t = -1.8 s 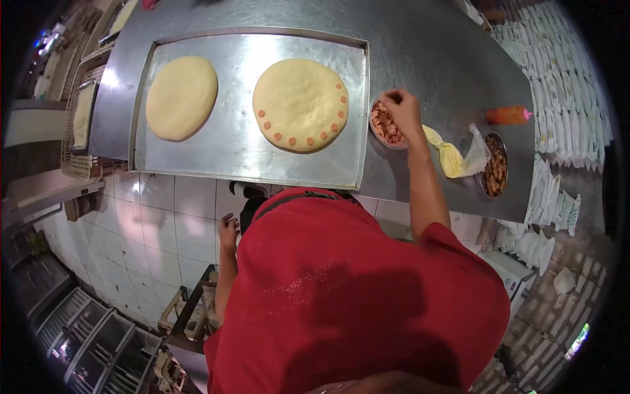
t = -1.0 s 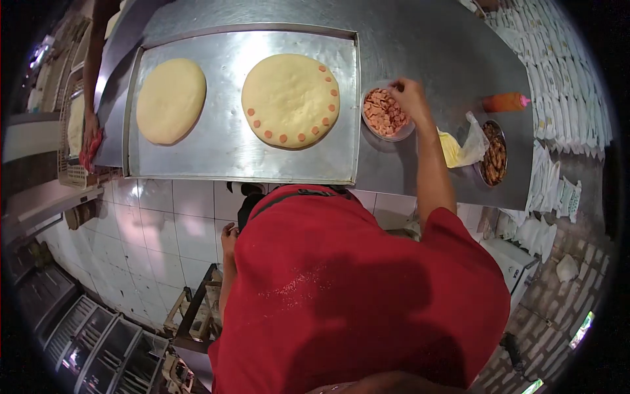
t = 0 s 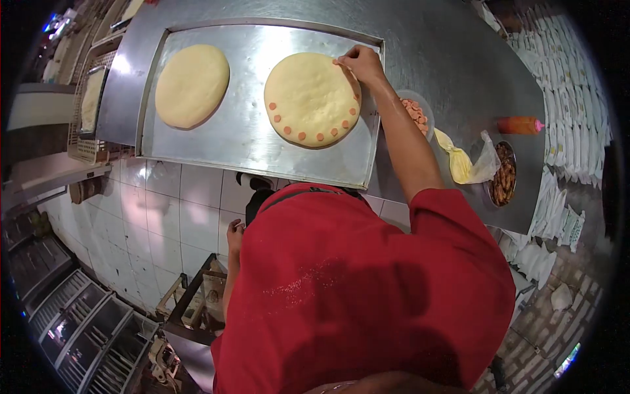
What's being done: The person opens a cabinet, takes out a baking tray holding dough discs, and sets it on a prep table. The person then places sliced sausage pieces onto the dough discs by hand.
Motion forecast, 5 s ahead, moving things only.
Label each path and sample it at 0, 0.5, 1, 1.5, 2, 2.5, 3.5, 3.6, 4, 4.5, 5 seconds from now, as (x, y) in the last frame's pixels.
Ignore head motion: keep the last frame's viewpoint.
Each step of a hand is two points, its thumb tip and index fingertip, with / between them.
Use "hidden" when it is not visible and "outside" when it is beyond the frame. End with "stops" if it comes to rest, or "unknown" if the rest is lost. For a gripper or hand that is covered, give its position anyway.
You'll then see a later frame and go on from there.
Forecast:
sausage slice: hidden hidden (389, 99) (363, 65) (375, 63) (357, 60) (320, 57) stops
sausage slice: hidden hidden hidden hidden (371, 85) (371, 85) (370, 89) (370, 89) (370, 91) (305, 55) (304, 56)
left hand: (240, 225)/(239, 219) (238, 214)/(238, 207) (238, 214)/(237, 207) (238, 221)/(237, 214) (236, 217)/(236, 210) (237, 214)/(236, 208) (236, 213)/(235, 206) (237, 213)/(236, 206) (235, 211)/(234, 204) (235, 219)/(234, 213) (237, 222)/(237, 217)
right hand: (340, 61)/(345, 62) (391, 111)/(393, 107) (391, 97)/(395, 96) (366, 69)/(365, 64) (378, 71)/(377, 65) (375, 82)/(377, 75) (342, 49)/(346, 48) (360, 63)/(363, 61) (369, 88)/(372, 81) (307, 54)/(314, 55) (399, 96)/(401, 93)

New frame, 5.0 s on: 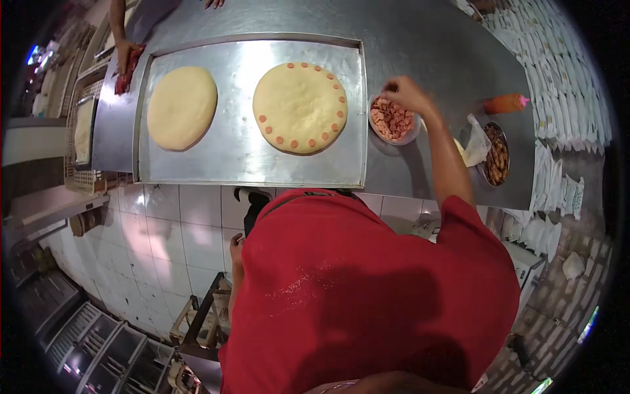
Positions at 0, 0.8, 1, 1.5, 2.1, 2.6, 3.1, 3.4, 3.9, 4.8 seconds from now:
sausage slice: hidden (375, 90) (310, 64) (294, 67) (277, 70) stops
sausage slice: hidden hidden hidden hidden hidden hidden (340, 69) (269, 73) (267, 78) (267, 78)
left hand: (241, 237)/(240, 232) (244, 238)/(241, 231) (242, 241)/(239, 235) (240, 242)/(239, 236) (230, 218)/(229, 211) (244, 240)/(243, 235) (245, 238)/(243, 232) (241, 238)/(238, 233) (246, 245)/(244, 238) (239, 234)/(237, 228)
right hand: (382, 93)/(384, 90) (368, 89)/(373, 87) (311, 64)/(315, 62) (293, 57)/(298, 56) (379, 106)/(379, 101) (375, 109)/(377, 105) (341, 70)/(346, 68) (269, 74)/(273, 72) (325, 62)/(327, 58) (344, 85)/(348, 83)

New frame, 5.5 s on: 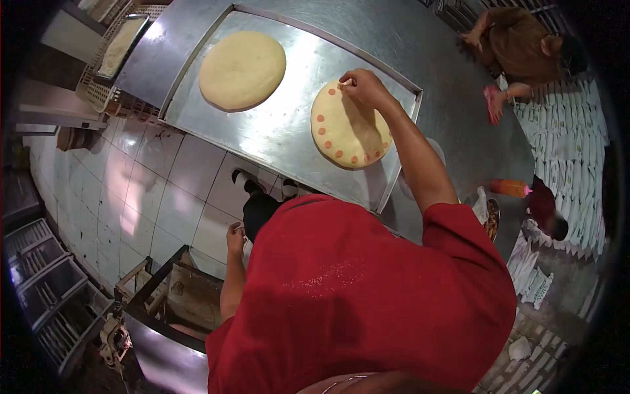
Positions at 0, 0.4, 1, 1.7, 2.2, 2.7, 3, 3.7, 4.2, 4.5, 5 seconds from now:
sausage slice: hidden hidden hidden hidden hidden (354, 113) (324, 104) stops
left hand: (241, 229)/(240, 222) (236, 216)/(235, 209) (236, 217)/(235, 211) (235, 214)/(235, 208) (235, 203)/(236, 196) (238, 227)/(237, 220) (242, 232)/(242, 225) (234, 214)/(234, 208) (234, 218)/(234, 213) (234, 204)/(234, 199) (237, 219)/(237, 212)
right hand: (344, 87)/(344, 82) (342, 84)/(345, 82) (336, 92)/(335, 87) (380, 88)/(382, 85) (417, 162)/(421, 155) (355, 114)/(357, 111) (326, 101)/(327, 99) (335, 113)/(336, 112) (425, 143)/(427, 141) (418, 160)/(418, 153) (361, 106)/(360, 104)

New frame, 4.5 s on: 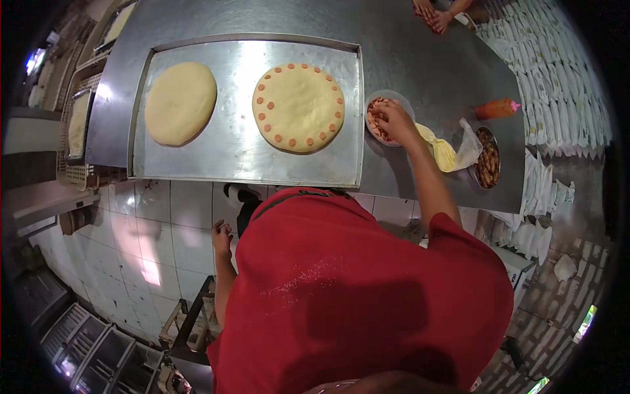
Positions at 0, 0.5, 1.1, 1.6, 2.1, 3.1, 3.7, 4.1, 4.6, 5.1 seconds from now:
sausage slice: hidden (291, 89) (272, 91) stops
sausage slice: hidden hidden hidden hidden hidden hidden (270, 136) (276, 117) stops
sausage slice: hidden hidden hidden hidden hidden hidden hidden hidden (267, 156) (278, 130)
left hand: (225, 225)/(224, 220) (234, 237)/(232, 231) (235, 236)/(233, 230) (232, 233)/(230, 227) (230, 234)/(228, 227) (258, 165)/(256, 149) (252, 157)/(253, 151) (232, 171)/(232, 163) (245, 176)/(244, 162) (238, 171)/(236, 159)
right hand: (380, 117)/(377, 110) (290, 89)/(290, 86) (271, 82)/(273, 81) (281, 71)/(285, 68) (382, 105)/(385, 102) (297, 140)/(299, 130) (270, 142)/(271, 141) (274, 117)/(280, 113) (263, 154)/(263, 150) (269, 136)/(269, 129)

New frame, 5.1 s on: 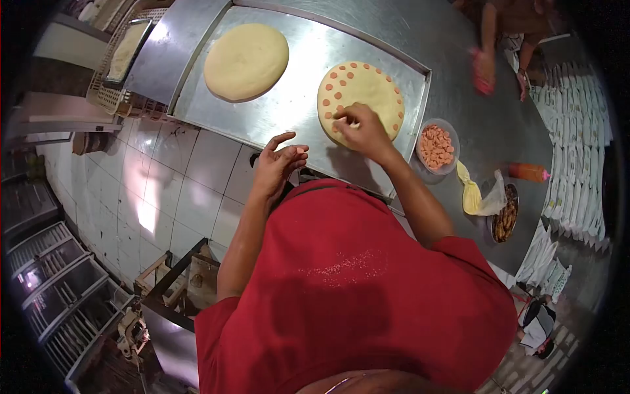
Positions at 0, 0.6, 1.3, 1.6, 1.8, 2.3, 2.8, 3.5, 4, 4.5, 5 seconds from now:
sausage slice: (299, 150) (317, 151) (359, 124) stops
sausage slice: hidden hidden (314, 148) (328, 148) (371, 127) stops
sausage slice: hidden hidden hidden hidden hidden hidden hidden (347, 137) (385, 119) stops
sausage slice: hidden hidden hidden hidden hidden hidden hidden hidden (332, 139) (340, 142) (385, 111)
left hand: (294, 145)/(292, 134) (313, 147)/(313, 136) (314, 144)/(310, 133) (330, 147)/(325, 128) (322, 144)/(317, 125) (248, 165)/(245, 154) (251, 163)/(249, 152) (347, 145)/(346, 134) (337, 142)/(336, 140) (342, 145)/(343, 140) (337, 140)/(338, 133)
right hand: (335, 124)/(336, 117) (326, 152)/(327, 145) (360, 124)/(361, 120) (340, 148)/(342, 146) (370, 128)/(370, 127) (437, 134)/(439, 134) (428, 151)/(429, 145) (354, 138)/(350, 131) (389, 118)/(388, 116) (358, 137)/(358, 135) (390, 112)/(388, 115)

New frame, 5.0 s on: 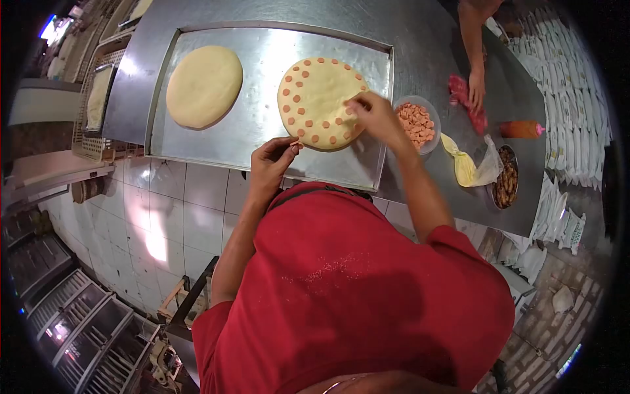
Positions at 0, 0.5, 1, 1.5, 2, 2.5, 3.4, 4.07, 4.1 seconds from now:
sausage slice: (296, 144) (293, 144) (298, 136) (349, 83) stops
sausage slice: hidden hidden hidden (292, 141) (305, 128) (342, 74) stops
small bunch of sausage slices: hidden hidden hidden hidden hidden hidden (403, 114) (305, 144) (302, 144)
left hand: (296, 148)/(297, 139) (292, 147)/(294, 140) (297, 142)/(298, 132) (289, 142)/(283, 123) (302, 130)/(293, 108) (259, 155)/(254, 140) (214, 183)/(210, 171) (301, 141)/(306, 132) (299, 140)/(305, 132)
right hand: (350, 104)/(349, 106) (355, 92)/(359, 87) (303, 138)/(303, 136) (351, 84)/(355, 84) (310, 132)/(311, 128) (350, 69)/(358, 67) (408, 127)/(403, 114) (310, 149)/(305, 133) (304, 150)/(299, 134)

